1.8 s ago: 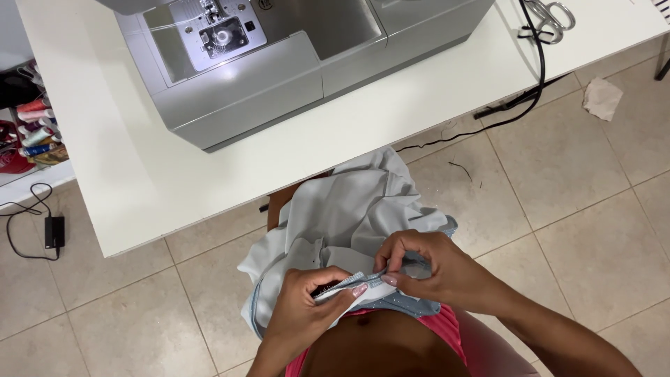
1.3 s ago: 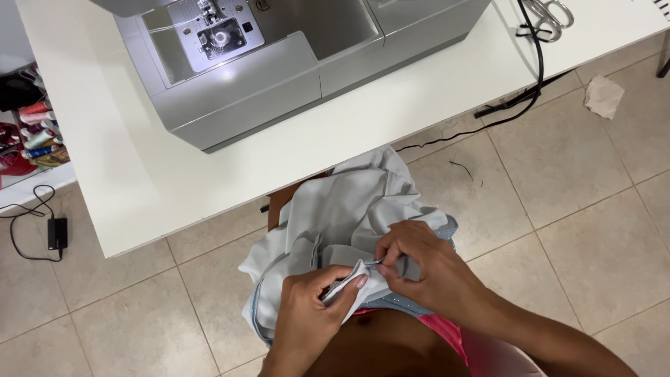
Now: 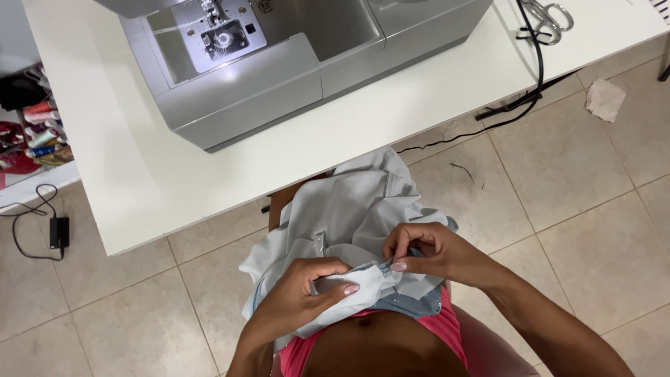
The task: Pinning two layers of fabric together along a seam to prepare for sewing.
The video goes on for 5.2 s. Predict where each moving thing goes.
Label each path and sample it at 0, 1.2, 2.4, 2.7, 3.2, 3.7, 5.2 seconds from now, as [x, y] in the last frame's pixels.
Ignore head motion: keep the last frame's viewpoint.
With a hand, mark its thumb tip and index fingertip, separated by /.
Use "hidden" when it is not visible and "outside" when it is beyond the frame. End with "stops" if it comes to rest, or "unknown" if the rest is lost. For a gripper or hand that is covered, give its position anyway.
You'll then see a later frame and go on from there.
left hand: [361, 287]/[352, 297] [380, 286]/[360, 296] [366, 298]/[361, 296] [371, 308]/[371, 297] [369, 305]/[369, 299] [361, 309]/[366, 300] [358, 280]/[354, 295]
right hand: [393, 266]/[400, 268] [392, 283]/[383, 276] [377, 296]/[381, 289] [377, 301]/[375, 290] [450, 331]/[450, 334] unknown

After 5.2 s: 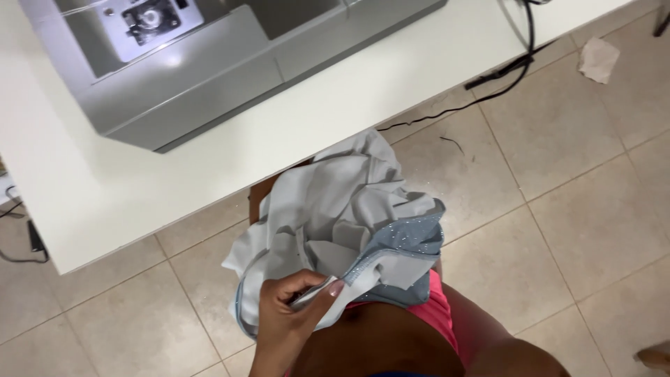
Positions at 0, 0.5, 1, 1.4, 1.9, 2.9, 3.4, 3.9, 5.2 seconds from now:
light grey fabric garment with sparkly blue layer: [337, 232] [335, 231] [330, 235] [331, 235] [333, 235] [334, 240] [331, 239] [331, 240] [332, 264]
left hand: [341, 284]/[337, 299] [348, 286]/[341, 307] [342, 288]/[347, 289] [341, 290]/[344, 279] [343, 284]/[343, 274] [350, 287]/[354, 302] [350, 291]/[350, 297] [352, 291]/[348, 297] [214, 327]/[218, 307]

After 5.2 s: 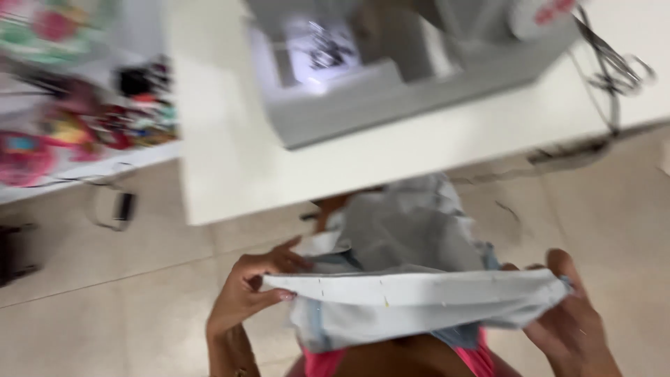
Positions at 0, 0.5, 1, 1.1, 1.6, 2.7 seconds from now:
light grey fabric garment with sparkly blue layer: [398, 274] outside [408, 310] [421, 313] [402, 302] [388, 299]
small sewing pin: hidden hidden [434, 292] [446, 294] [421, 274] [411, 278]

